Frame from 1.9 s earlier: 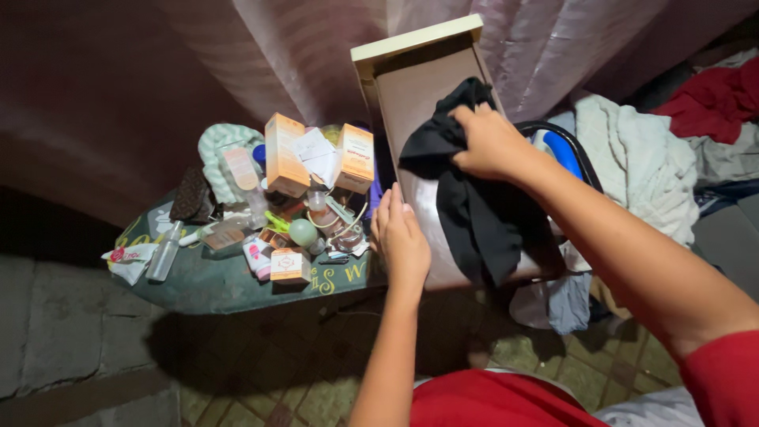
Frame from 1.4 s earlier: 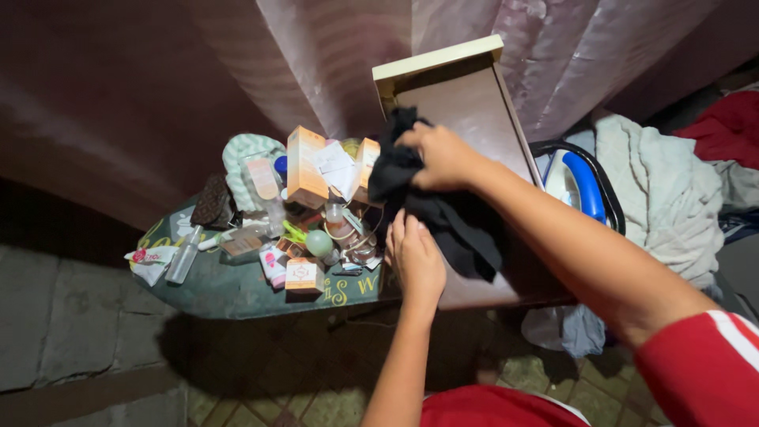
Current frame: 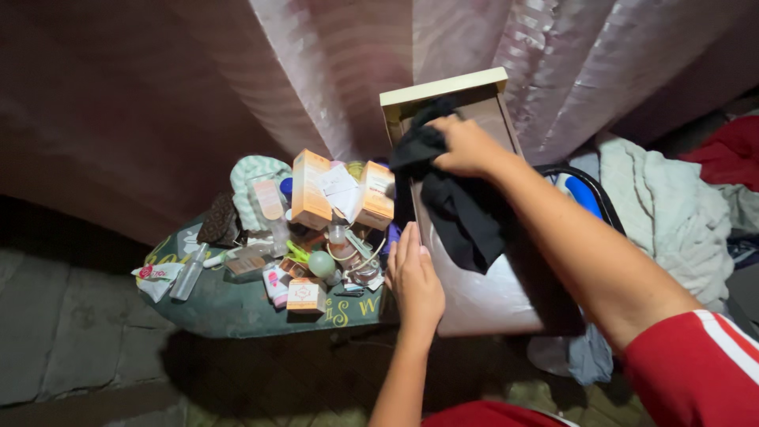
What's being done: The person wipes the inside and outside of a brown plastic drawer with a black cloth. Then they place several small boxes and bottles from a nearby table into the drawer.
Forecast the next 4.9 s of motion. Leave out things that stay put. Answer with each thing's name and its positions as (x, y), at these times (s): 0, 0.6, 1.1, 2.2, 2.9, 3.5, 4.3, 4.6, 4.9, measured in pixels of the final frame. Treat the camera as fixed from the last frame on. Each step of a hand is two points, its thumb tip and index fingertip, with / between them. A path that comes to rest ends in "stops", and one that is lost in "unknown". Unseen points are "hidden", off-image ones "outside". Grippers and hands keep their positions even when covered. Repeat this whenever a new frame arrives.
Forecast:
brown plastic drawer: (474, 208) (457, 198) (462, 205) (453, 191) (458, 198) (460, 203) (500, 190) (522, 191) (500, 195)
black cloth: (451, 192) (490, 273) (490, 341) (495, 314) (506, 335) (640, 353) (563, 377) (535, 358) (503, 344)
left hand: (423, 249)/(414, 225) (413, 247)/(407, 229) (415, 250)/(405, 227) (410, 251)/(403, 225) (415, 252)/(407, 222) (422, 255)/(413, 238) (420, 254)/(437, 243) (425, 250)/(449, 249) (418, 253)/(433, 256)
right hand: (438, 160)/(428, 125) (462, 239)/(450, 194) (500, 382)/(464, 320) (479, 323)/(474, 256) (501, 359)/(488, 295) (632, 354)/(678, 301) (556, 371)/(555, 338) (533, 359)/(524, 321) (506, 341)/(487, 310)

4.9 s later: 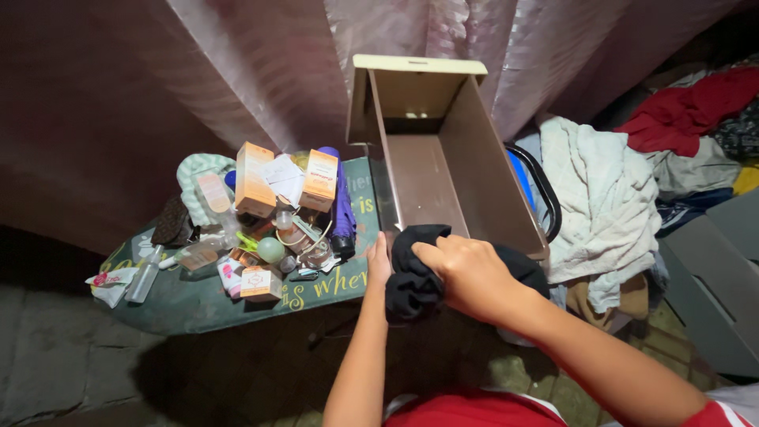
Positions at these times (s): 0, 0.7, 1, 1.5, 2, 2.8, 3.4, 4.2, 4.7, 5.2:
brown plastic drawer: (441, 166) (423, 178) (416, 172) (439, 170) (440, 171) (434, 172) (441, 163) stops
black cloth: (429, 275) (422, 299) (530, 238) (588, 191) (545, 189) (540, 192) (550, 165) stops
tall orange and white box: (319, 180) (319, 180) (319, 180) (319, 180) (319, 180) (319, 180) (319, 180) (360, 158) (347, 159) (317, 166)
left hand: (380, 233)/(395, 236) (375, 206)/(354, 191) (439, 226)/(424, 191) (542, 209)/(533, 179) (540, 202)/(526, 176) (534, 203)/(517, 178) (421, 193)/(410, 168) (374, 186)/(344, 142) (332, 194)/(308, 150) (295, 205)/(292, 168)
right hand: (440, 280)/(418, 252) (432, 312)/(396, 282) (531, 227)/(557, 173) (595, 173)/(624, 141) (530, 182)/(536, 156) (531, 183)/(541, 151) (458, 173)/(455, 147) (359, 199)/(359, 172) (356, 146)/(350, 118) (344, 124)/(338, 111)

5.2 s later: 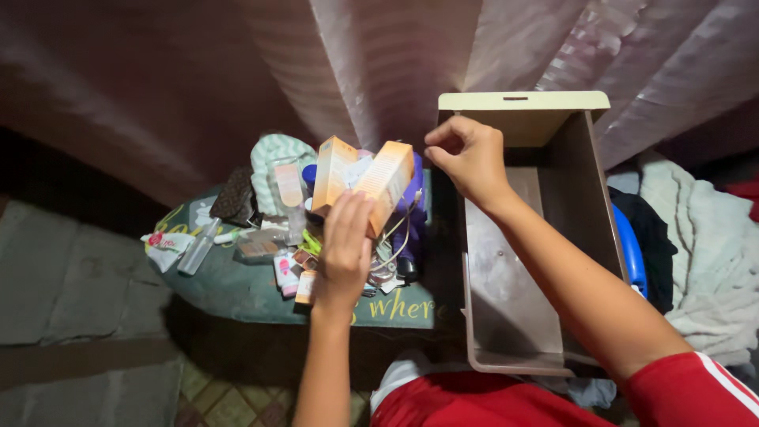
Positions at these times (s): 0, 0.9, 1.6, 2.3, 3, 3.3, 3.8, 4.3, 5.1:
tall orange and white box: (385, 185) (400, 155) (538, 149) (535, 153) (536, 147) (538, 139) (537, 142) (550, 140) (550, 140)
left hand: (358, 234)/(367, 199) (358, 155)/(353, 137) (520, 140)/(520, 120) (523, 168)/(530, 148) (530, 145)/(520, 157) (529, 146)/(523, 157) (534, 155)/(529, 163) (503, 143)/(496, 118) (343, 206)/(305, 181)
right hand: (431, 151)/(427, 134) (447, 184)/(451, 116) (534, 169)/(565, 139) (521, 168)/(554, 157) (520, 165)/(523, 167) (524, 159)/(520, 155) (524, 162)/(512, 165) (489, 128)/(504, 126) (384, 196)/(381, 177)

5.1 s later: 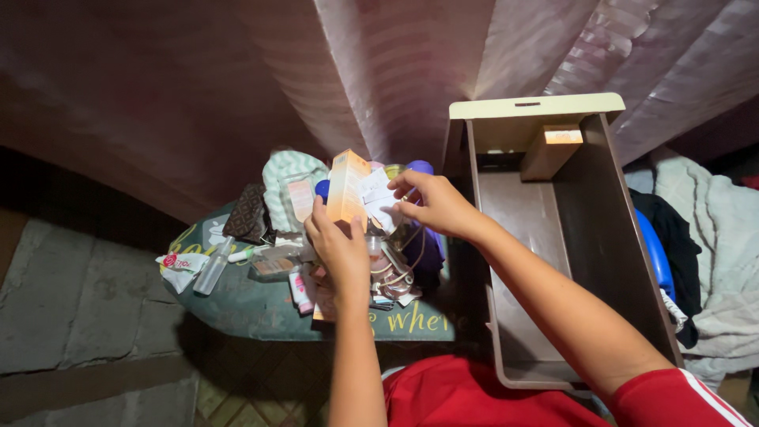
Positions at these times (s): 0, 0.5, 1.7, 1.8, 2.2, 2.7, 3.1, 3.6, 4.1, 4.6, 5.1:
tall orange and white box: (347, 190) (368, 154) (547, 162) (552, 171) (551, 160) (539, 155) (555, 162) (557, 162) (555, 166) (556, 163) (564, 162)
left hand: (357, 219)/(317, 196) (359, 203)/(331, 165) (556, 168)/(576, 99) (555, 178)/(585, 113) (526, 170)/(552, 154) (536, 166)/(561, 143) (570, 163)/(599, 143) (559, 155)/(568, 144) (560, 164)/(546, 162) (556, 153)/(539, 158) (450, 162)/(450, 145)
right hand: (397, 207)/(393, 188) (416, 186)/(414, 153) (544, 177)/(539, 170) (544, 175)/(538, 164) (578, 162)/(550, 158) (547, 180)/(533, 172) (542, 194)/(536, 192) (545, 187)/(539, 189) (551, 183)/(541, 183) (520, 195)/(520, 203) (483, 174)/(495, 191)

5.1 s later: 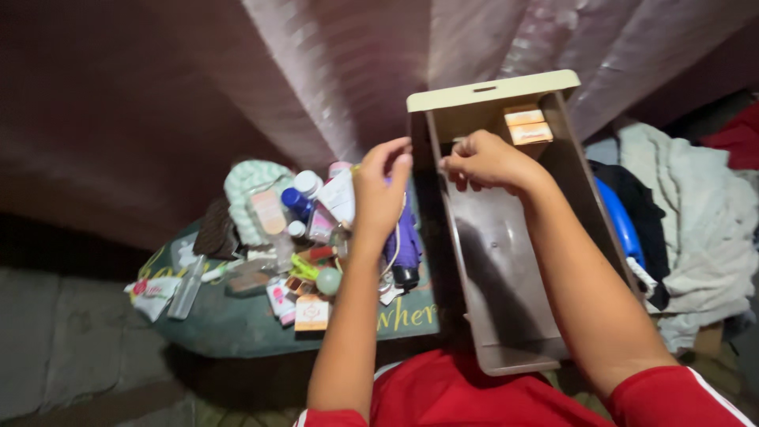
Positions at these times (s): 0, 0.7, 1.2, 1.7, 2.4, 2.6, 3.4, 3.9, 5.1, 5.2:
clear bottle with peach label: (270, 213) (263, 207) (261, 204) (323, 134) (494, 127) (485, 138) (468, 137) (471, 134) (478, 130) (478, 130)
left hand: (405, 156)/(404, 138) (281, 207)/(236, 198) (266, 197)/(231, 180) (304, 144)/(280, 126) (494, 154)/(485, 112) (481, 146)/(478, 126) (465, 128)/(459, 130) (479, 141)/(462, 137) (310, 197)/(313, 185) (289, 216)/(292, 201)
right hand: (441, 165)/(456, 180) (335, 223)/(329, 211) (339, 227)/(333, 215) (369, 152)/(365, 139) (505, 134)/(508, 103) (498, 152)/(500, 132) (476, 177)/(474, 169) (468, 174)/(463, 155) (381, 175)/(380, 171) (356, 200)/(354, 192)

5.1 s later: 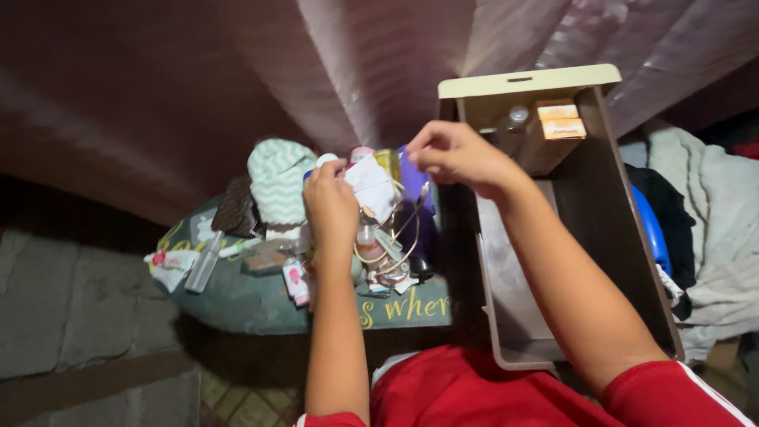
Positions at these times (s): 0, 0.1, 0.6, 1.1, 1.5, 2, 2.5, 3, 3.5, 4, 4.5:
clear bottle with brownish label: (272, 255) (272, 255) (274, 248) (267, 205) (419, 130) (532, 109) (515, 128) (513, 139) stops
left hand: (340, 178)/(344, 167) (317, 196)/(321, 182) (292, 251)/(293, 229) (294, 214)/(274, 190) (440, 124)/(413, 105) (550, 108)/(536, 79) (526, 130)/(512, 113) (517, 139)/(507, 119) (511, 127)/(510, 116) (399, 152)/(397, 143) (372, 240)/(349, 214)
right hand: (415, 160)/(413, 156) (388, 184)/(385, 176) (360, 216)/(354, 205) (369, 209)/(359, 196) (458, 142)/(452, 135) (521, 148)/(511, 150) (510, 167)/(500, 156) (507, 170)/(501, 158) (501, 165)/(497, 173) (445, 160)/(451, 156) (378, 196)/(342, 164)

